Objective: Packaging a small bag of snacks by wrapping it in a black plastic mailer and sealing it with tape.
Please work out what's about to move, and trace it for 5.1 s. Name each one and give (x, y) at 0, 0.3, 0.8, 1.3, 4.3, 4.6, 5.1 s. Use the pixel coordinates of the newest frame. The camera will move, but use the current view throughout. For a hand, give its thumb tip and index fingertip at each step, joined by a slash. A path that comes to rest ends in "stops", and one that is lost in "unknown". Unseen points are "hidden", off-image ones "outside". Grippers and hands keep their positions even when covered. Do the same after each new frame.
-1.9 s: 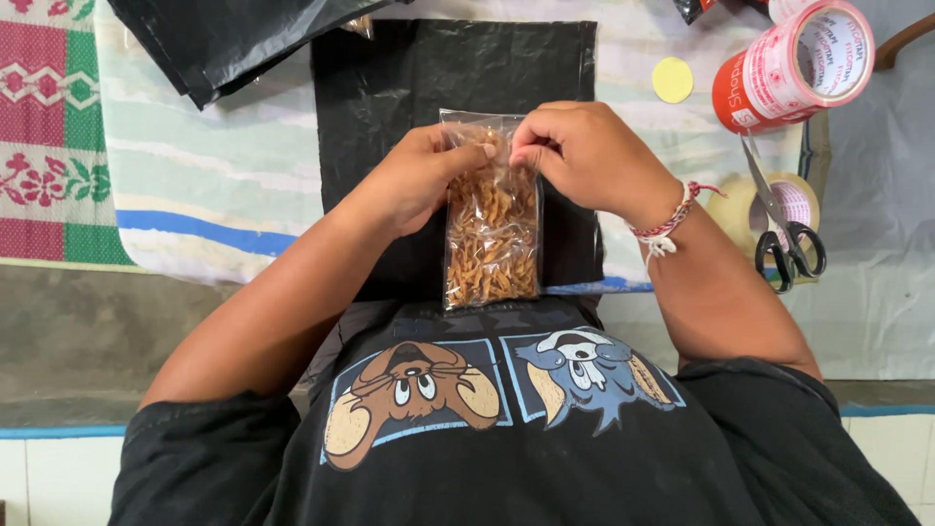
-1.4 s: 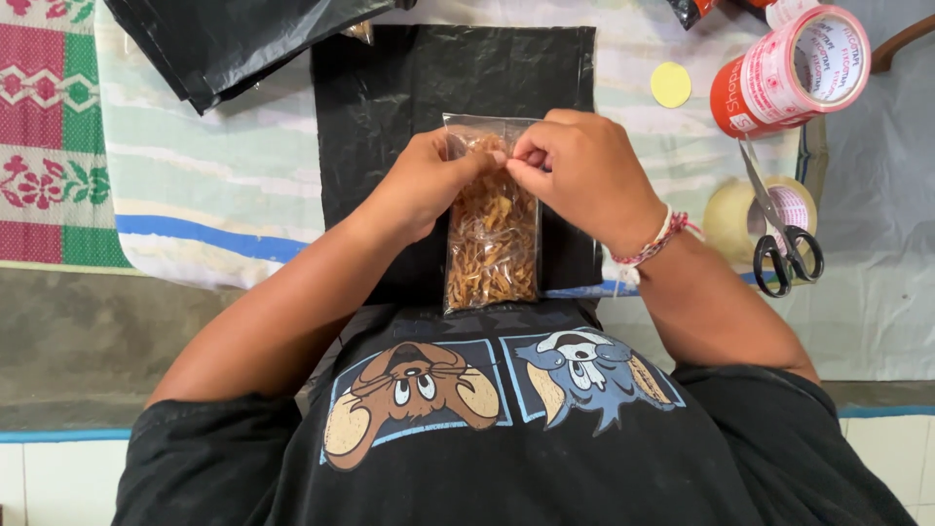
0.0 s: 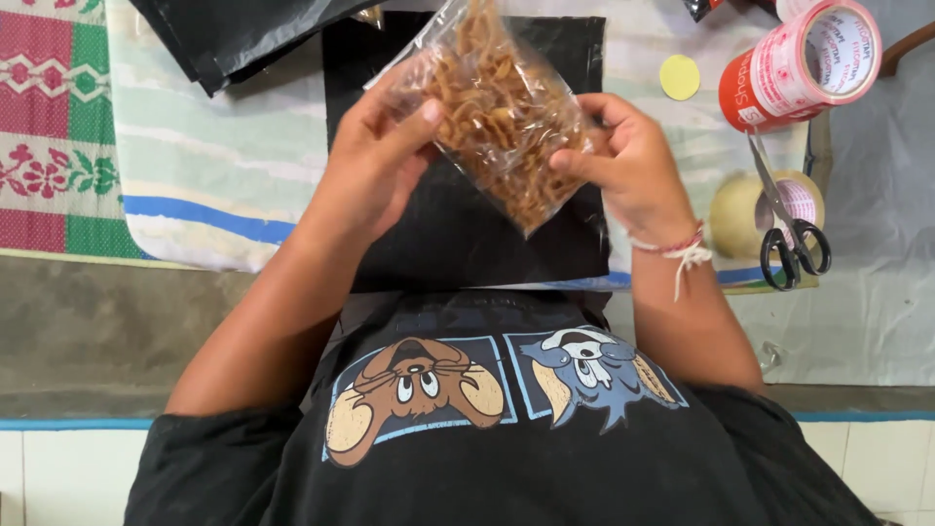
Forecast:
clear bag of snacks: (494, 120) (492, 181) (480, 189) (481, 192) (480, 202) stops
black-handled scissors: (785, 222) (785, 222) (785, 222) (785, 222) (806, 208) (783, 197) (797, 193)
left hand: (436, 112)/(443, 61) (418, 188)/(408, 150) (410, 205)/(383, 145) (423, 174)/(376, 97) (673, 227)/(654, 243) (673, 230)/(631, 251) (674, 232)/(632, 253)
right hand: (550, 163)/(561, 111) (543, 178)/(545, 139) (533, 177)/(561, 137) (694, 182)/(703, 180) (772, 230)/(809, 184) (769, 246)/(819, 217) (686, 262)/(712, 194)

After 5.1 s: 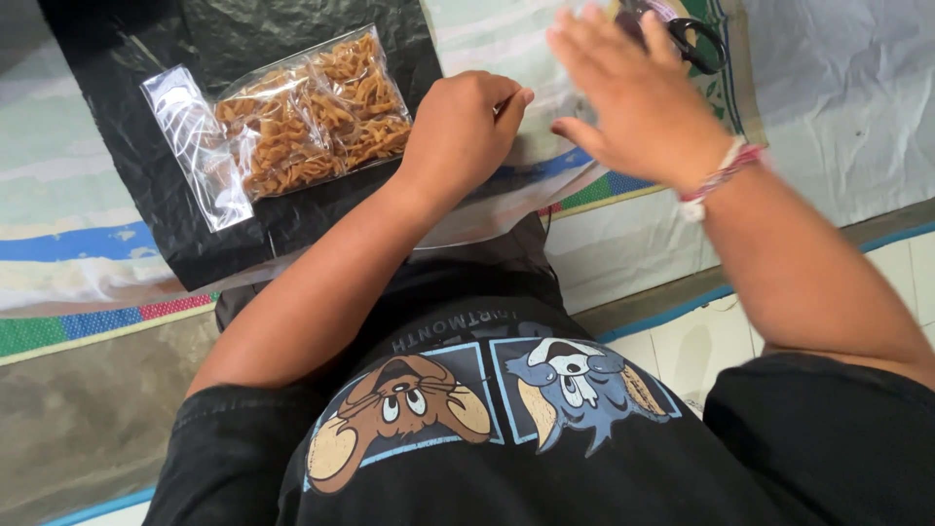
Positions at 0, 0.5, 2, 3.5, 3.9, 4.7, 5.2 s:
clear bag of snacks: (282, 124) (282, 124) (267, 125) (181, 81) stops
black plastic mailer: (245, 47) (245, 47) (267, 55) (236, 52) (254, 58) (268, 55) (273, 54)
small piece of clear tape: hidden hidden (256, 232) (207, 218) hidden hidden hidden
left hand: (525, 92)/(484, 130) (493, 64)/(457, 113) (287, 255)/(226, 219) (199, 237)/(189, 196) (172, 208)/(83, 144) (137, 135)/(30, 79) (134, 132)/(26, 72)
right hand: (558, 126)/(552, 34) (559, 74)/(558, 87) (355, 244)/(287, 167) (340, 192)/(341, 177) (389, 141)/(385, 135) (406, 110)/(415, 104) (411, 100)/(421, 103)

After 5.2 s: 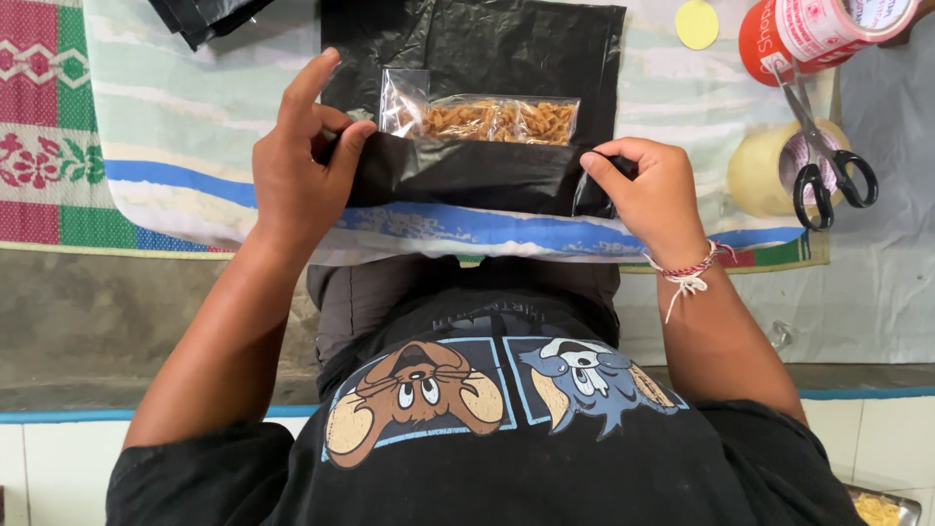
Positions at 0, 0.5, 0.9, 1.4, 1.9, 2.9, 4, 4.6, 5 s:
clear bag of snacks: (481, 120) (481, 120) (481, 120) (481, 120) (481, 120) (481, 120) (481, 120) (444, 98) (456, 97)
small piece of clear tape: hidden (520, 221) (525, 188) (531, 197) (534, 147) (492, 132) hidden hidden hidden
left hand: (366, 123)/(325, 61) (442, 228)/(544, 232) (494, 223)/(547, 197) (498, 216)/(544, 194) (487, 219)/(506, 183) (488, 223)/(505, 176) (488, 222)/(501, 177) (483, 218)/(471, 136) (425, 161)/(461, 111)
right hand: (586, 157)/(590, 161) (585, 155)/(586, 157) (607, 145)/(608, 120) (559, 181)/(546, 179) (550, 124)/(554, 129) (501, 131)/(512, 136) (484, 90)/(501, 98) (478, 178)/(480, 109) (501, 202)/(478, 115)

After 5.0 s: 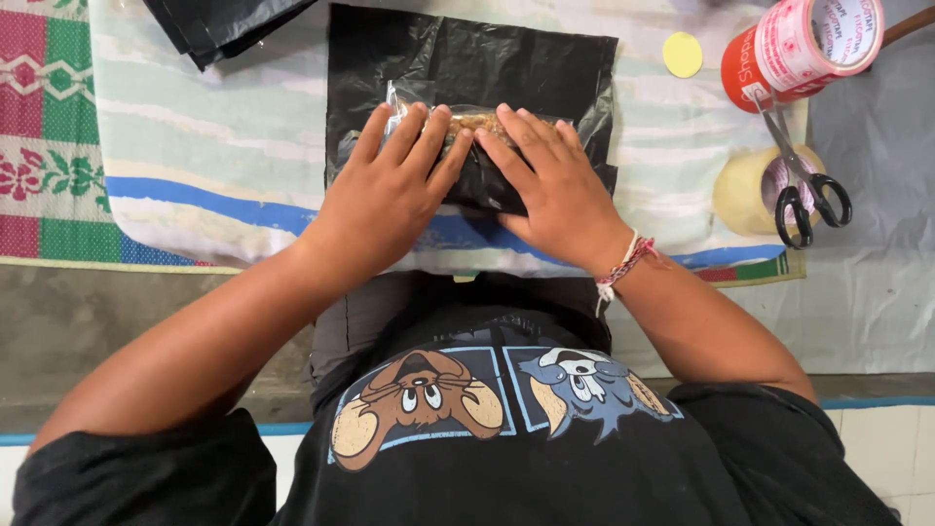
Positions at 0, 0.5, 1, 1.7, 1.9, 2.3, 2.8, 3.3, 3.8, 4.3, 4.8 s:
clear bag of snacks: (470, 123) (470, 144) (464, 154) (452, 165) (450, 169) (443, 182) hidden hidden hidden hidden hidden
black plastic mailer: (472, 96) (469, 121) (469, 144) (472, 156) (469, 159) (465, 163) (446, 159) (456, 149) (456, 144) (451, 146) (442, 149)
left hand: (429, 179)/(466, 132) (414, 206)/(464, 152) (408, 225)/(463, 172) (431, 190)/(424, 122) (396, 170)/(390, 102) (385, 173)/(375, 108) (351, 151)/(359, 119) (385, 266)/(436, 159) (408, 202)/(407, 167) (384, 204)/(383, 171) (310, 185)/(268, 146)
right hand: (500, 218)/(481, 136) (534, 238)/(483, 157) (559, 218)/(481, 173) (545, 225)/(476, 191) (547, 221)/(475, 195) (577, 215)/(476, 188) (568, 167)/(462, 159) (546, 148)/(459, 155) (524, 130)/(469, 128) (500, 119)/(502, 114) (498, 106)/(475, 81)

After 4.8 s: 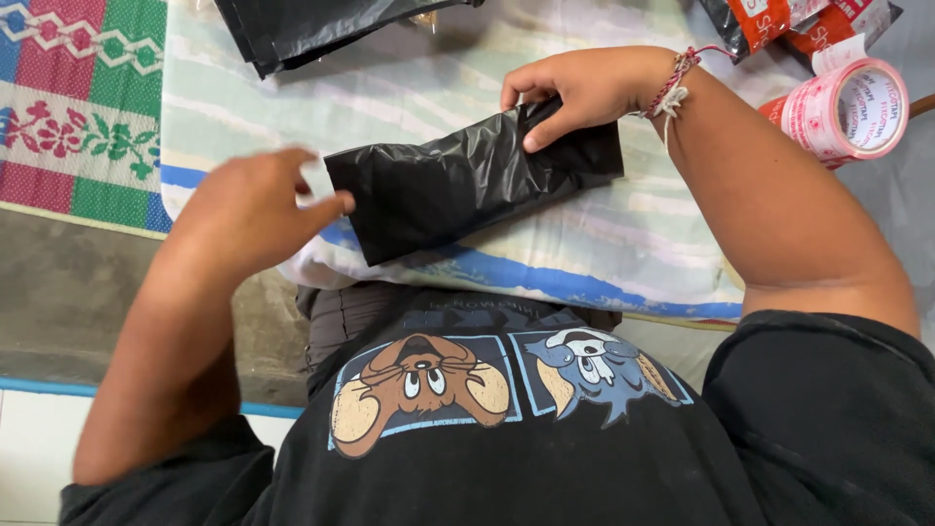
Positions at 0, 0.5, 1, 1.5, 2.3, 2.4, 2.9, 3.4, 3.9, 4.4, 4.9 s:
black plastic mailer: (472, 178) (495, 207) (496, 215) (500, 215) (521, 210) (525, 189) (497, 150) (519, 189) (519, 179) (543, 175) (550, 176)
left hand: (347, 200)/(312, 158) (469, 189)/(438, 187) (472, 207)/(470, 152) (502, 284)/(520, 193) (486, 223)/(510, 173) (487, 213)/(497, 179) (517, 145)/(508, 129) (418, 133)/(401, 97) (564, 202)/(566, 138) (576, 195)/(568, 140) (576, 199)/(567, 134)
right hand: (531, 147)/(512, 119) (534, 156)/(560, 166) (553, 162)/(564, 158) (500, 264)/(509, 176) (578, 231)/(541, 189) (584, 200)/(558, 159) (506, 193)/(537, 106) (574, 211)/(564, 156) (585, 168)/(604, 144) (617, 233)/(620, 238) (635, 264)/(646, 237)

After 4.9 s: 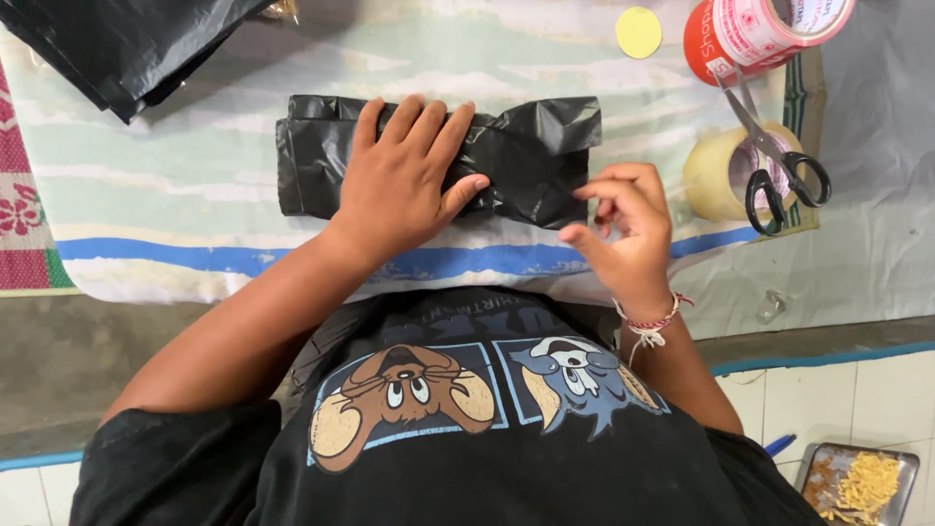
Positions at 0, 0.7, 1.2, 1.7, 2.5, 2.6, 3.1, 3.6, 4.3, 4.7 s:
black plastic mailer: (456, 158) (465, 182) (459, 182) (466, 185) (445, 187) stops
left hand: (490, 177)/(463, 107) (492, 190)/(481, 138) (491, 188)/(503, 122) (496, 185)/(512, 135) (288, 172)/(282, 183) (299, 172)/(290, 175) (310, 173)/(300, 163) (302, 164)/(271, 141) (525, 236)/(524, 151) (513, 181)/(513, 137)
right hand: (563, 234)/(577, 198) (599, 156)/(616, 156) (595, 153)/(611, 137) (568, 167)/(609, 124) (598, 165)/(622, 143) (598, 165)/(625, 143) (594, 164)/(630, 141) (606, 164)/(630, 153) (605, 164)/(611, 162) (611, 164)/(616, 162)

